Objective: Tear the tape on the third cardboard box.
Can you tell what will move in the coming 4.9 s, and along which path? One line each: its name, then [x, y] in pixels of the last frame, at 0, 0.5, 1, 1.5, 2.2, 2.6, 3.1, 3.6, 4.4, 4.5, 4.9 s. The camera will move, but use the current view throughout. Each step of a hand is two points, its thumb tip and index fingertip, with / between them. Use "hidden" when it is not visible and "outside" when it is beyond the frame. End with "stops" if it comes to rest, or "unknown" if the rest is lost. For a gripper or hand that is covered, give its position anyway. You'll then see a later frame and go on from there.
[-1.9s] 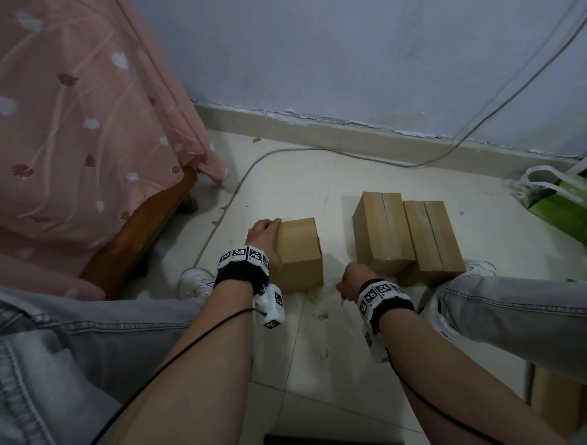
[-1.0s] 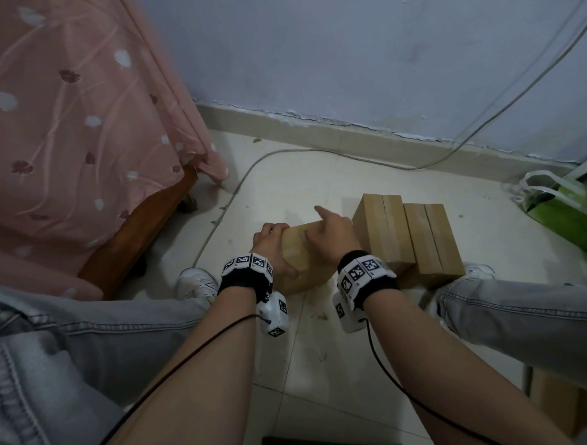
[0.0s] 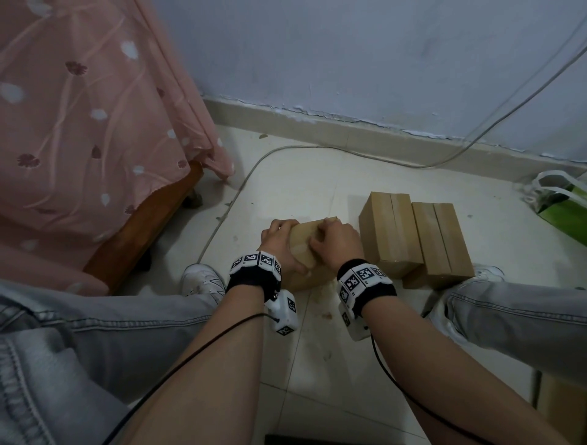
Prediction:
left hand: [307, 273]/[297, 225] [303, 274]/[294, 227] [301, 273]/[294, 232] [306, 273]/[296, 232] [303, 274]/[293, 232] [300, 273]/[291, 234] [304, 279]/[294, 237] [304, 278]/[291, 237] [305, 275]/[292, 235] [308, 276]/[294, 235] [305, 276]/[287, 237]
right hand: [313, 236]/[320, 233] [326, 233]/[320, 235] [312, 234]/[315, 241] [314, 233]/[322, 234] [327, 230]/[325, 238] [319, 245]/[315, 243] [330, 232]/[326, 233] [315, 236]/[312, 239] [323, 233]/[318, 235] [327, 231]/[320, 233] [348, 221]/[347, 227]

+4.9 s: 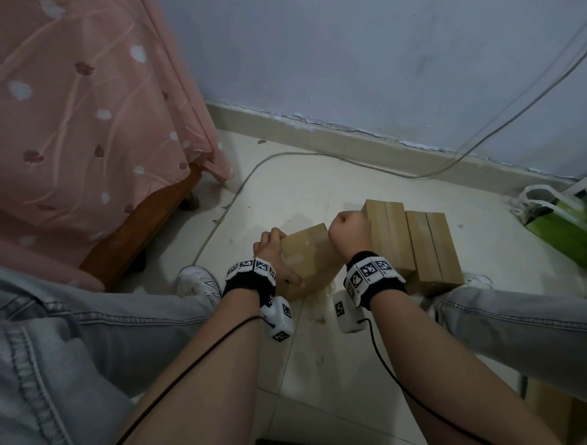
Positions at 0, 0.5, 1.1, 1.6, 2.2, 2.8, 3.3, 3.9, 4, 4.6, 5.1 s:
right hand: [344, 227]/[343, 233] [359, 247]/[360, 250] [341, 277]/[348, 281] [353, 287]/[354, 291] [340, 291]/[338, 288] [335, 286]/[335, 287] [337, 287]/[337, 292] [331, 294]/[339, 299] [335, 293]/[341, 299] [329, 295]/[340, 300] [338, 304]/[335, 297]

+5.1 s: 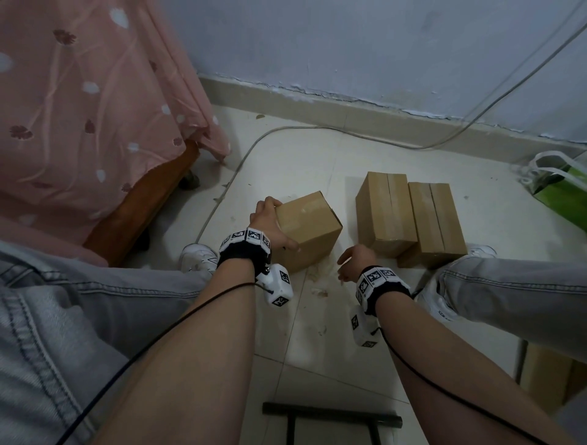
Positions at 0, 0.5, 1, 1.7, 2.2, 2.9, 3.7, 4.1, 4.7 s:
small brown cardboard box: [307, 229] [304, 216] [308, 236] [304, 225] [302, 225] [307, 233] stops
strip of clear packing tape: [321, 269] [325, 270] [328, 272] [329, 274] [330, 276] [328, 273] [331, 280] [327, 275] [323, 269]
left hand: [298, 248]/[278, 208] [294, 231]/[274, 190] [298, 245]/[279, 208] [288, 234]/[268, 199] [292, 241]/[274, 200] [296, 251]/[283, 209] stops
right hand: [339, 277]/[336, 270] [336, 252]/[362, 241] [343, 272]/[344, 266] [360, 269]/[357, 278] [347, 274]/[349, 274] [346, 270]/[340, 259] [345, 273]/[344, 274] [343, 270]/[341, 275] [334, 265]/[331, 266]

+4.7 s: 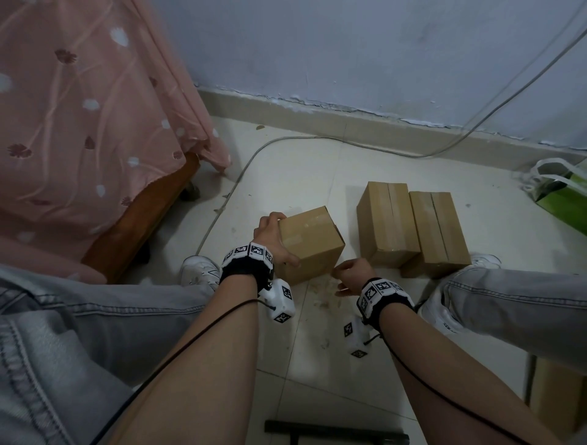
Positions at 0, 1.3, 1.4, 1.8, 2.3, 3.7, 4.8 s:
strip of clear packing tape: [325, 281] [325, 285] [326, 286] [324, 291] [319, 292] [317, 295] [334, 298]
left hand: [297, 263]/[284, 220] [296, 224]/[278, 216] [288, 219]/[277, 227] [320, 299]/[314, 302] [310, 297]/[312, 297] [298, 304]/[297, 306] [286, 309]/[292, 311]
right hand: [335, 277]/[333, 278] [338, 286]/[339, 287] [341, 285]/[342, 287] [339, 287]/[338, 279] [335, 290]/[332, 287] [328, 294]/[335, 289] [357, 297]/[358, 297]

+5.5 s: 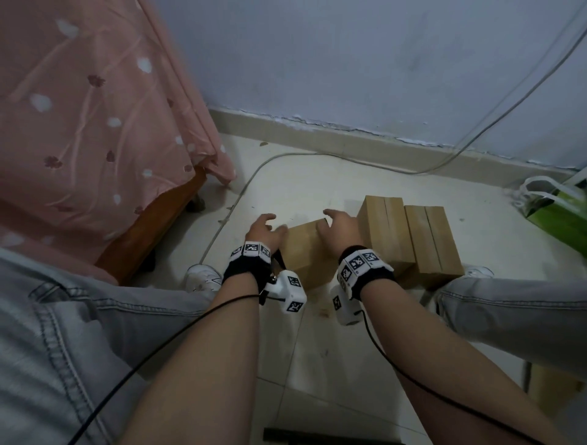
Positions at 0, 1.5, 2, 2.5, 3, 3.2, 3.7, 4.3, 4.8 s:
strip of clear packing tape: hidden hidden hidden hidden hidden hidden hidden [336, 230] [324, 227]
left hand: [284, 225]/[277, 218] [294, 245]/[289, 231] [295, 244]/[290, 231] [295, 245]/[291, 232] [296, 244]/[290, 231] [296, 246]/[291, 232] [296, 245]/[291, 231] [290, 246]/[287, 232] [283, 250]/[283, 236]
right hand: [321, 222]/[325, 212] [313, 234]/[313, 230] [315, 231]/[317, 238] [316, 240]/[313, 233] [312, 235]/[316, 243] [319, 238]/[315, 240] [334, 228]/[330, 222] [349, 226]/[342, 223] [313, 225]/[330, 238]

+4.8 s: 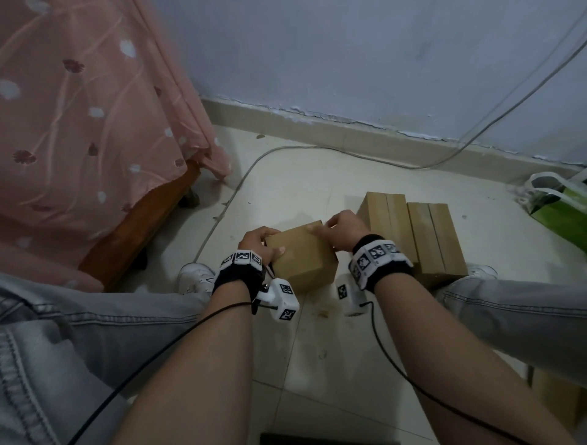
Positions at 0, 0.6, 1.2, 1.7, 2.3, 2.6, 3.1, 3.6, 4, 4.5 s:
small brown cardboard box: [303, 256] [307, 234] [310, 252] [311, 248] [309, 253] [308, 257] [305, 259] [306, 262] [303, 260] [307, 268]
strip of clear packing tape: [324, 226] [320, 208] [336, 224] [323, 227] [325, 232] [338, 232] [354, 220] hidden hidden hidden
left hand: [281, 249]/[280, 235] [311, 256]/[295, 209] [301, 286]/[275, 237] [302, 275]/[292, 212] [299, 275]/[272, 236] [299, 281]/[267, 247] [293, 287]/[263, 252] [294, 287]/[263, 255] [294, 285]/[263, 255] [294, 290]/[268, 256]
right hand: [312, 224]/[329, 237] [325, 204]/[326, 213] [337, 221]/[338, 222] [331, 224]/[329, 229] [332, 229]/[331, 229] [349, 229]/[351, 227] [377, 214]/[371, 208] [314, 216]/[337, 209] [323, 242]/[325, 235] [330, 246]/[334, 248]

